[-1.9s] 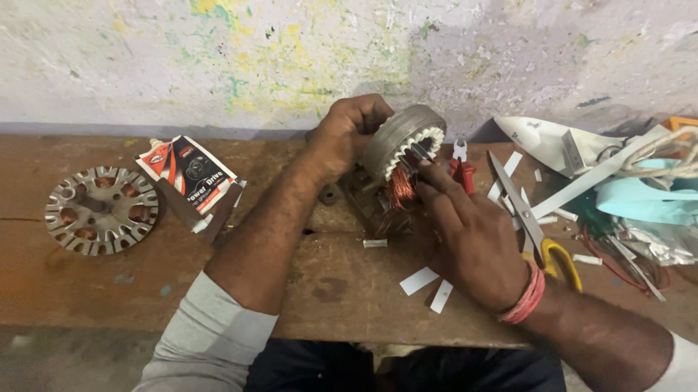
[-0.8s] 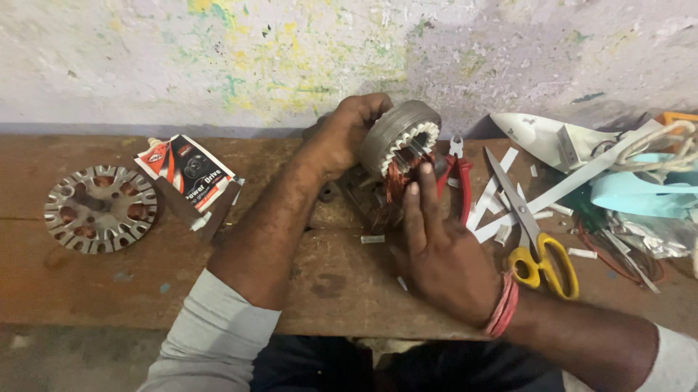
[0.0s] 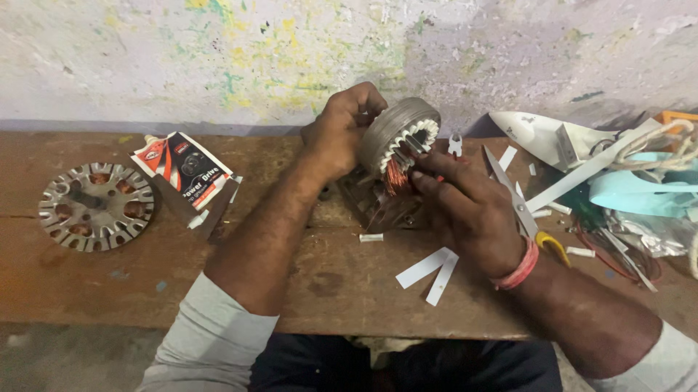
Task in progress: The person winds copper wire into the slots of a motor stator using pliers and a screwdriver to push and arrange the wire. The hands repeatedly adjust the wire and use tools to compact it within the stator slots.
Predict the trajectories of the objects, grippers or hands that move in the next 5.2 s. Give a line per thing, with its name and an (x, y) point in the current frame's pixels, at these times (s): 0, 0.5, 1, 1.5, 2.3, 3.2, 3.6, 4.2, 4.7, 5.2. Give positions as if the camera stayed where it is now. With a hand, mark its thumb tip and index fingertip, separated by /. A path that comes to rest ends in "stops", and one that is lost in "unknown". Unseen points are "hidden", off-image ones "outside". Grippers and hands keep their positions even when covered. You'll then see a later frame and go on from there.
left hand: (388, 131)/(386, 120) (380, 108)/(395, 112) (361, 120)/(385, 121) (384, 143)/(391, 126) (386, 130)/(397, 122) (391, 133)/(399, 125) (391, 131)/(397, 122) (392, 131)/(398, 119) (388, 134)/(391, 119) (387, 136)/(386, 123)
right hand: (431, 199)/(418, 174) (435, 192)/(420, 178) (433, 193)/(423, 180) (423, 192)/(423, 178) (408, 209)/(398, 150) (401, 243)/(415, 178) (429, 234)/(447, 175) (409, 235)/(392, 157) (424, 205)/(395, 139) (428, 237)/(420, 159)

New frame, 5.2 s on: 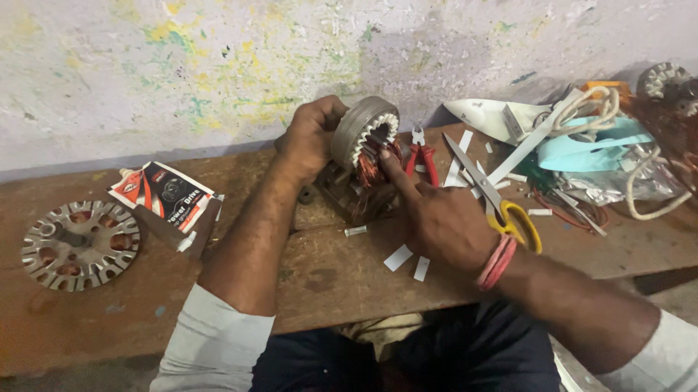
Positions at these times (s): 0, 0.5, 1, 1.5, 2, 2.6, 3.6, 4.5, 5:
green-handled screwdriver: (538, 177) (538, 177) (538, 177) (543, 181) (580, 129) (525, 173) (420, 237) (438, 208) (436, 188)
left hand: (358, 135)/(355, 123) (350, 130)/(355, 117) (347, 142)/(360, 120) (347, 140)/(358, 123) (343, 136)/(359, 123) (345, 141)/(353, 126) (356, 141)/(357, 126) stops
right hand: (409, 218)/(390, 148) (460, 219)/(459, 200) (559, 208)/(575, 206) (567, 206)/(583, 202) (584, 191)/(576, 189) (478, 165)/(482, 162) (405, 215)/(391, 196) (412, 192)/(397, 173) (395, 171)/(389, 155)

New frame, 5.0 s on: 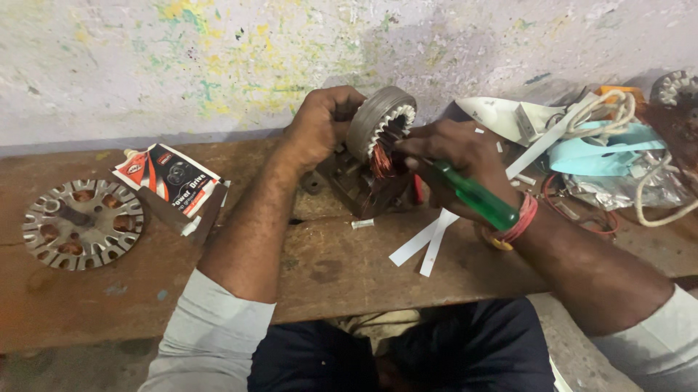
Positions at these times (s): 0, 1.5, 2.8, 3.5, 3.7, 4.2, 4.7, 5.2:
green-handled screwdriver: (453, 181) (492, 171) (493, 132) stops
left hand: (366, 129)/(373, 114) (335, 123)/(389, 95) (369, 115)/(385, 113) (359, 118)/(365, 109) (361, 119)/(376, 110) (361, 119)/(376, 110) (376, 132)/(387, 110) (374, 126)/(380, 108)
right hand: (409, 162)/(404, 145) (506, 181)/(502, 156) (422, 185)/(404, 152) (403, 181)/(404, 138) (402, 182)/(402, 141) (403, 181)/(400, 144) (411, 176)/(401, 150) (415, 184)/(402, 153)

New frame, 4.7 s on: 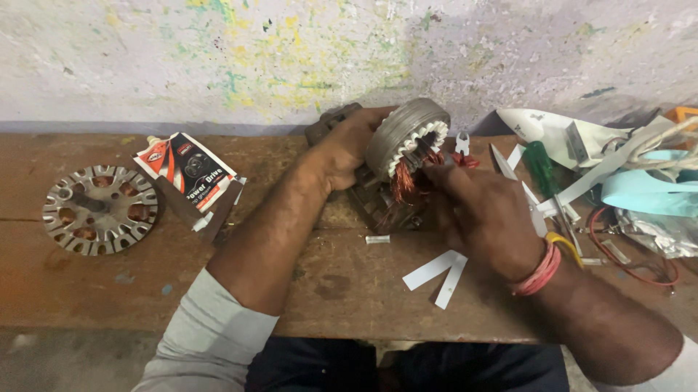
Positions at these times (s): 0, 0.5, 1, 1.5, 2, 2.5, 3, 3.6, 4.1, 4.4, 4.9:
left hand: (404, 143)/(419, 119) (402, 135)/(411, 116) (401, 134)/(410, 116) (421, 150)/(425, 122) (411, 152)/(422, 118) (413, 147)/(424, 122) (411, 141)/(422, 124) (398, 134)/(409, 112) (380, 132)/(392, 119) (386, 132)/(402, 114) (385, 142)/(410, 121)
right hand: (438, 198)/(430, 169) (442, 207)/(430, 173) (439, 201)/(428, 162) (425, 204)/(430, 164) (423, 200)/(425, 163) (430, 202)/(429, 166) (446, 197)/(426, 161) (441, 187)/(423, 168) (449, 189)/(434, 166) (449, 190)/(434, 175) (439, 199)/(439, 174)

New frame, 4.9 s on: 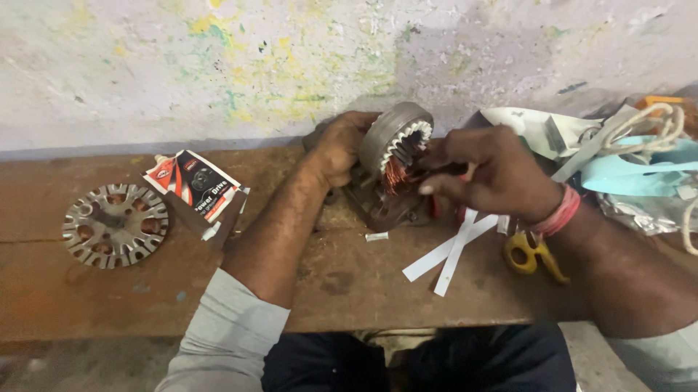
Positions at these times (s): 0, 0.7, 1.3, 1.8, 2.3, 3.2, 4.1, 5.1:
left hand: (377, 144)/(398, 124) (375, 138)/(390, 124) (376, 136)/(376, 126) (381, 138)/(374, 132) (386, 141)/(392, 114) (382, 135)/(384, 126) (371, 136)/(378, 124) (383, 144)/(394, 115)
right hand: (427, 190)/(426, 167) (429, 198)/(416, 164) (425, 194)/(409, 148) (422, 198)/(410, 159) (416, 195)/(416, 163) (411, 197)/(411, 165) (420, 192)/(420, 166) (425, 192)/(420, 177)

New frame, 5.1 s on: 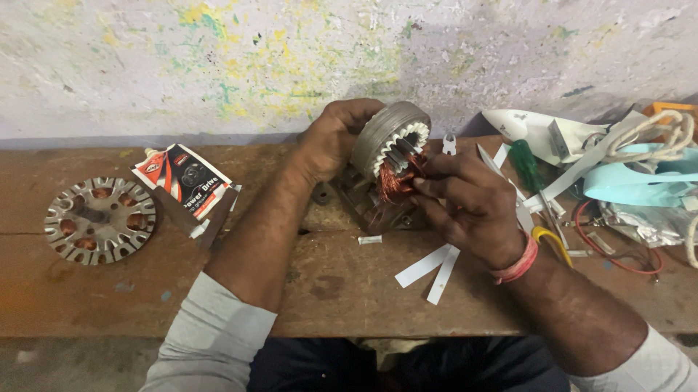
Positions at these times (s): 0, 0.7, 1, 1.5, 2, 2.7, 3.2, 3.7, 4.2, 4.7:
green-handled screwdriver: (531, 183) (531, 183) (531, 183) (531, 183) (531, 183) (531, 183) (543, 179) (573, 139) (514, 194) (512, 196)
left hand: (379, 145)/(392, 115) (386, 156)/(409, 122) (384, 153)/(407, 122) (379, 142)/(386, 131) (375, 142)/(383, 130) (375, 140)/(374, 130) (377, 139)/(382, 129) stops
right hand: (421, 198)/(416, 182) (421, 206)/(420, 184) (415, 206)/(408, 178) (417, 196)/(407, 171) (408, 200)/(409, 179) (525, 188)/(540, 180) (557, 198)/(564, 178) (502, 160)/(496, 155) (447, 179)/(460, 174) (448, 171)/(462, 169)

